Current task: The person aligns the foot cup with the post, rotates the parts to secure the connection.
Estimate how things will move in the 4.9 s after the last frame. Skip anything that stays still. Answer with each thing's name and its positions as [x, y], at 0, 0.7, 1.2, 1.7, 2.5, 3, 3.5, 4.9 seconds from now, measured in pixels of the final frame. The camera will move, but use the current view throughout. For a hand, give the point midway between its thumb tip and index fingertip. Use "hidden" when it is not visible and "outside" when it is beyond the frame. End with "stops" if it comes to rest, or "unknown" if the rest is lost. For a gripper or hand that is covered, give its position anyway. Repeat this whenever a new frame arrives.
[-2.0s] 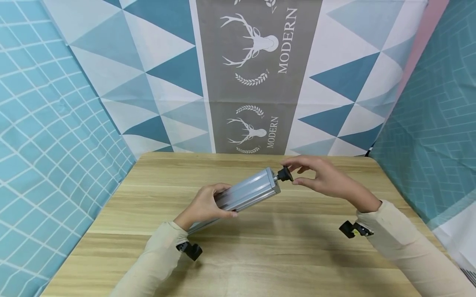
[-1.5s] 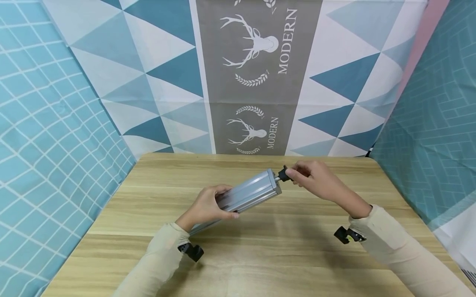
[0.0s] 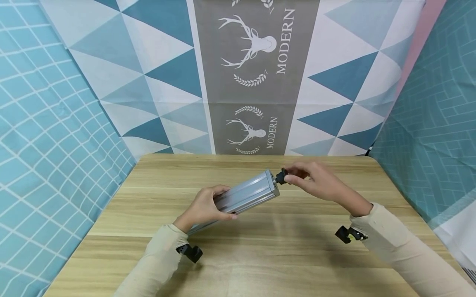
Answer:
right hand: [282, 177] [282, 179] [281, 181] [282, 179] [279, 179] [285, 181] [284, 180] [288, 186]

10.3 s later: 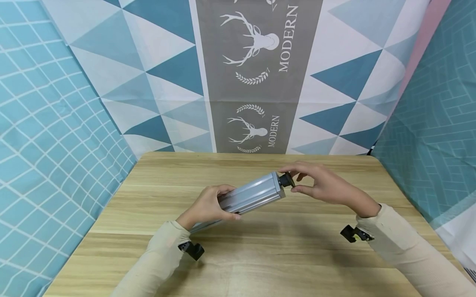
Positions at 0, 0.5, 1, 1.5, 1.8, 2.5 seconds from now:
black threaded foot cup: [286, 180] [287, 184] [288, 183] [288, 184] [290, 188] [291, 208]
left hand: [235, 206] [237, 208] [238, 208] [238, 206] [240, 207] [243, 212]
right hand: [283, 183] [287, 187] [288, 187] [286, 186] [293, 181] [312, 194]

